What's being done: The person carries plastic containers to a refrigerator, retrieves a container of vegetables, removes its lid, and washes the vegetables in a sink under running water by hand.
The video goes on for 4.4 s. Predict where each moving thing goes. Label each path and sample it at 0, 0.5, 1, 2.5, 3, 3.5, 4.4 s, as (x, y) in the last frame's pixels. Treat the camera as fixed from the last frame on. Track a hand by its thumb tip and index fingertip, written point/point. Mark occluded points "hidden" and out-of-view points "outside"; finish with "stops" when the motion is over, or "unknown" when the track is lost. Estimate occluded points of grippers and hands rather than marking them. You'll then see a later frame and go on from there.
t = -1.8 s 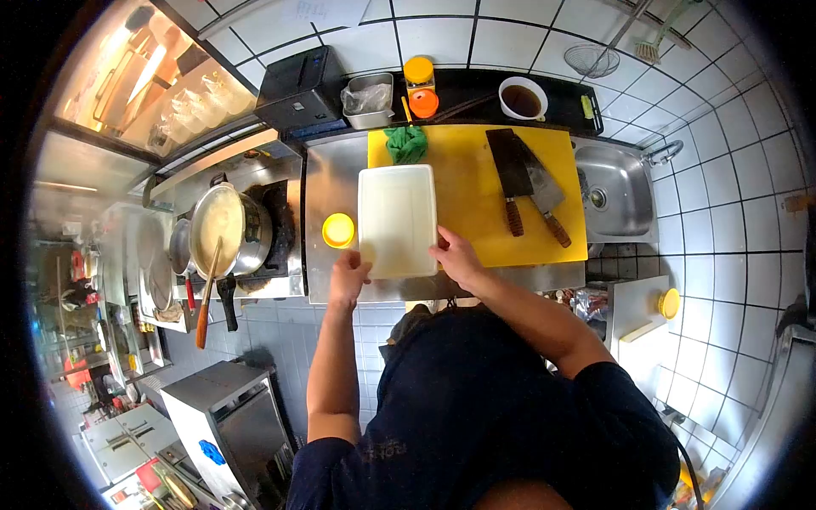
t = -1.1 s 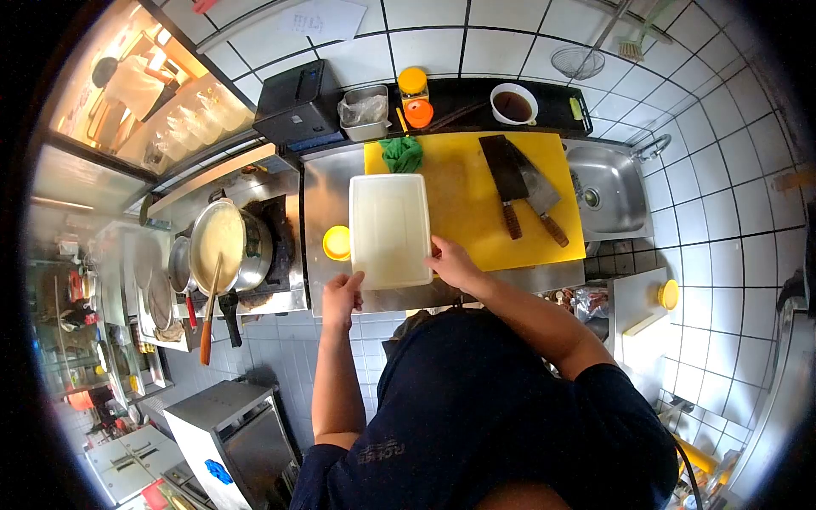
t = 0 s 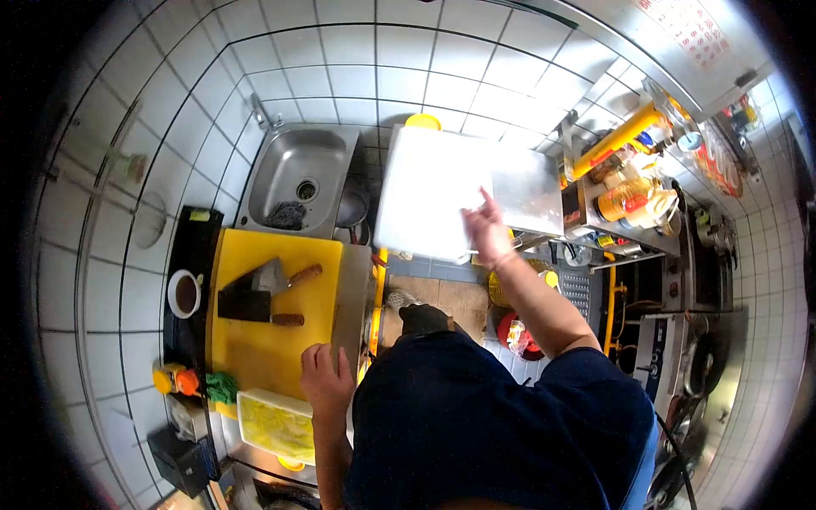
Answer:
large white plastic container of yellow vegetables: (277, 426) (277, 426) (277, 426) (292, 433) (283, 426) (261, 331) (285, 207)
large white plastic lid: (431, 194) (531, 177) (520, 165) stops
left hand: (341, 351)/(329, 344) (361, 305)/(354, 299) (343, 403)/(342, 401) (325, 460)/(318, 443) (318, 455)/(304, 441) (277, 383)/(279, 365) (289, 245)/(282, 246)
right hand: (468, 215)/(472, 193) (553, 189)/(559, 178) (546, 141)/(554, 147) (292, 414)/(291, 405) (291, 404)/(285, 393) (235, 314)/(229, 284) (260, 189)/(269, 176)

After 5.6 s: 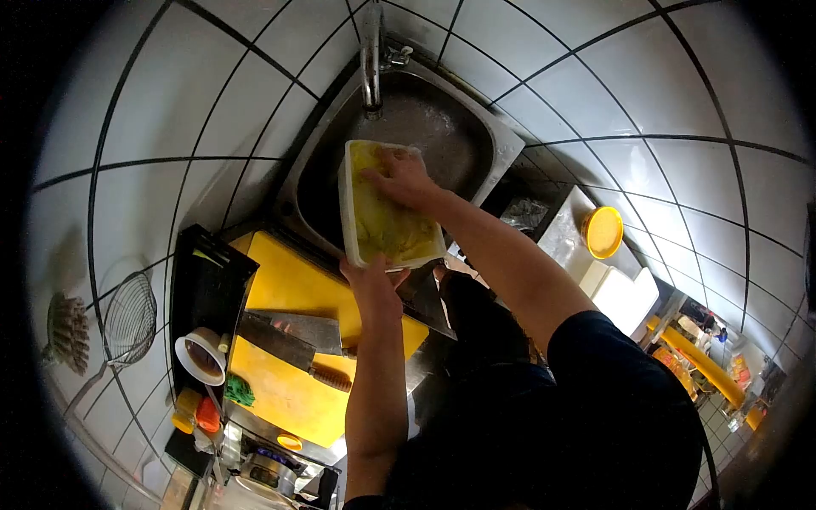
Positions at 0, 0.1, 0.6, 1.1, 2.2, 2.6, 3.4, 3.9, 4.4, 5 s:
large white plastic container of yellow vegetables: (391, 205) (391, 203) (391, 190) (390, 189) (385, 185) (385, 185) (384, 185) (385, 183) (383, 184) (390, 166)
left hand: (383, 257)/(358, 247) (383, 253)/(355, 244) (385, 233)/(348, 229) (383, 230)/(346, 227) (374, 210)/(332, 211) (374, 208)/(333, 208) (380, 196)/(331, 202) (383, 194)/(332, 201) (378, 202)/(330, 196) (400, 202)/(347, 172)
right hand: (366, 175)/(382, 147) (365, 175)/(381, 149) (360, 170)/(378, 148) (360, 173)/(381, 147) (358, 167)/(389, 144) (360, 163)/(389, 143) (358, 165)/(382, 143) (362, 158)/(387, 144) (361, 165)/(383, 145) (389, 147)/(407, 134)

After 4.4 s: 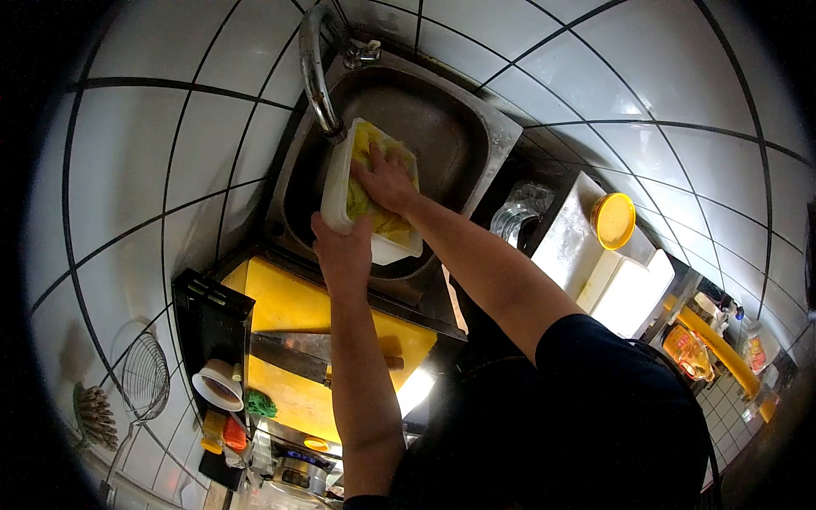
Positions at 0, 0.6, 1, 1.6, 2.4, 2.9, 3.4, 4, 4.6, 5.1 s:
large white plastic container of yellow vegetables: (371, 191) (373, 176) (377, 172) (366, 159) (362, 151) (362, 150) (384, 172) stops
left hand: (365, 218)/(317, 214) (386, 218)/(326, 193) (395, 212)/(335, 186) (384, 206)/(325, 168) (381, 196)/(321, 162) (382, 196)/(321, 162) (379, 226)/(379, 214) (397, 246)/(385, 236) (389, 348)/(367, 331) (386, 352)/(365, 338)
right hand: (347, 172)/(370, 144) (372, 152)/(391, 132) (377, 151)/(399, 128) (370, 136)/(391, 117) (363, 131)/(384, 109) (363, 130)/(385, 110) (358, 159)/(366, 143) (367, 60)/(383, 37) (366, 64)/(374, 60) (366, 138)/(370, 131)

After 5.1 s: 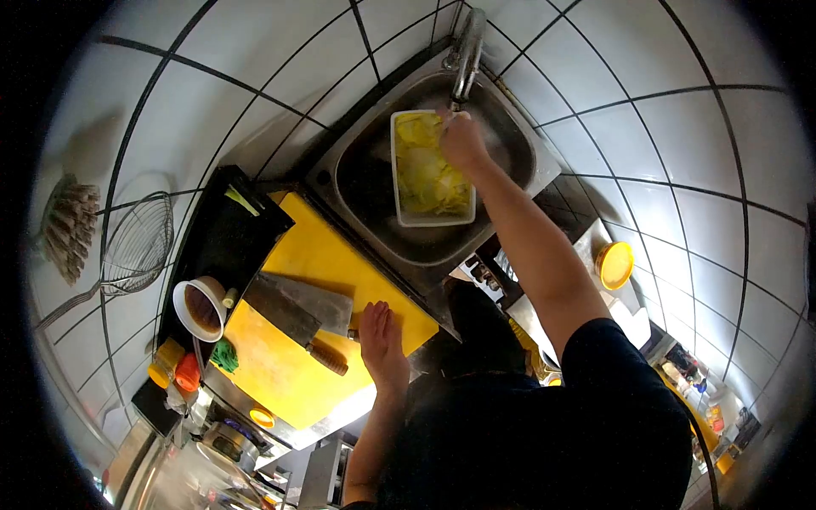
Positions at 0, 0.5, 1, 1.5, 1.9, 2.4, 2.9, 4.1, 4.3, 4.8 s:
smaller translucent plastic container: (604, 328) (604, 328) (604, 328) (604, 328) (604, 328) (604, 328) (604, 328) (340, 398) (294, 414) (301, 397)
smaller white plastic lid: (609, 333) (609, 333) (609, 333) (609, 333) (609, 333) (609, 333) (609, 333) (337, 401) (290, 415) (267, 409)
left hand: (395, 324)/(377, 306) (389, 347)/(372, 325) (374, 373)/(362, 352) (378, 368)/(367, 348) (375, 373)/(366, 354) (362, 407)/(358, 390) (377, 432)/(376, 417) (348, 433)/(316, 416) (296, 445)/(280, 418) (298, 427)/(280, 414)
right hand: (441, 129)/(445, 126) (426, 139)/(432, 129) (446, 148)/(442, 136) (421, 187)/(418, 180) (436, 218)/(427, 199) (591, 353)/(621, 344) (592, 372)/(602, 370) (358, 454)/(346, 434) (322, 460)/(291, 441) (288, 448)/(273, 415)

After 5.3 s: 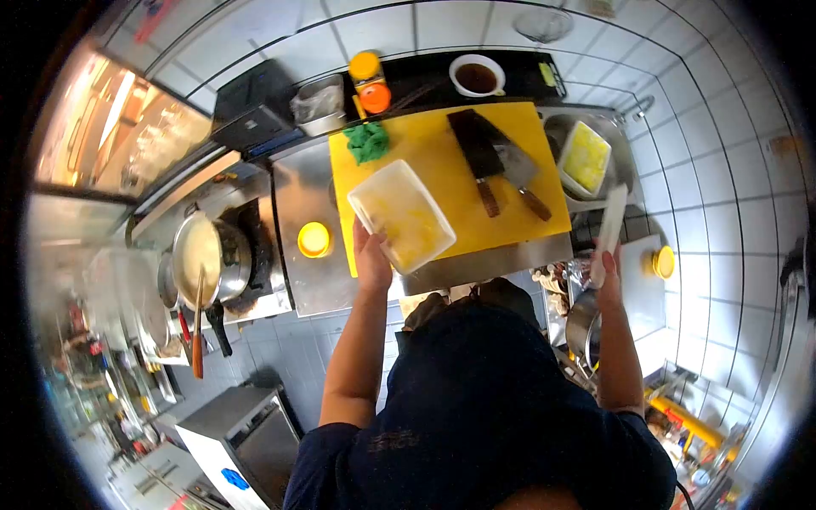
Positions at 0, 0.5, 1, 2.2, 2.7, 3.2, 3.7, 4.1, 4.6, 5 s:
smaller translucent plastic container: (402, 217) (491, 223) (554, 261) (572, 279) (590, 349) (553, 437) (513, 441) (473, 414) (484, 417) (484, 408)
smaller white plastic lid: (609, 233) (647, 348) stops
left hand: (384, 238)/(367, 206) (479, 239)/(469, 200) (553, 281)/(545, 239) (566, 291)/(577, 252) (592, 365)/(607, 347) (549, 456)/(563, 439) (505, 443)/(522, 448) (488, 410)/(505, 406) (491, 415)/(499, 415) (476, 389)/(482, 390)
right hand: (603, 251)/(604, 236) (636, 349)/(657, 357) (648, 339)/(663, 341) (566, 311)/(571, 301) (574, 378)/(593, 363) (588, 470)/(579, 459) (514, 463)/(516, 458) (470, 434)/(473, 430) (482, 439)/(485, 433) (487, 428)/(488, 423)

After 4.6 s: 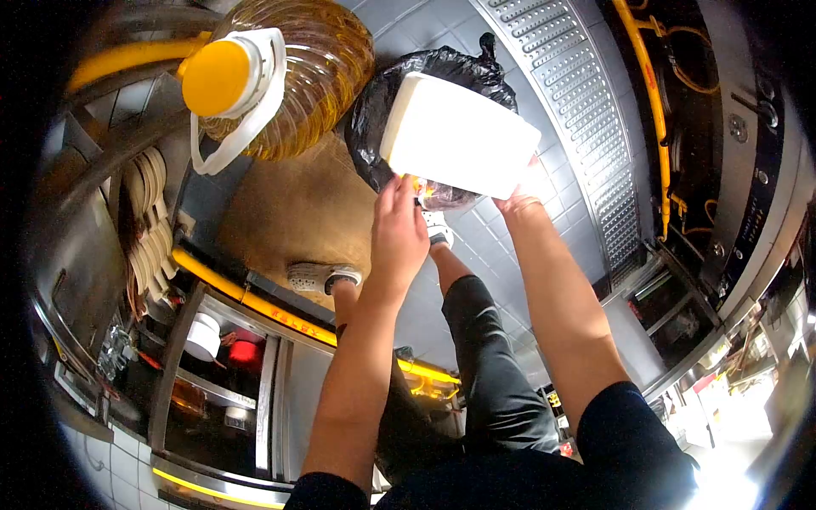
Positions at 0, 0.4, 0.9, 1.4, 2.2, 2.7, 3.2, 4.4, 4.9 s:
smaller translucent plastic container: (459, 135) (436, 140) (461, 175) (230, 485) outside (118, 462) (111, 449) (115, 438) (115, 428)
left hand: (415, 206)/(408, 177) (365, 285)/(359, 267) (362, 354)/(350, 336) (231, 490)/(214, 455) outside (123, 469)/(128, 462) (122, 460)/(121, 453) (115, 452)/(117, 444) (112, 448)/(118, 442)
right hand: (524, 140)/(503, 128) (486, 127)/(469, 124) (529, 172)/(518, 174) outside outside (106, 462)/(99, 451) (102, 447)/(98, 434) (105, 425)/(98, 411) (95, 400)/(98, 394)

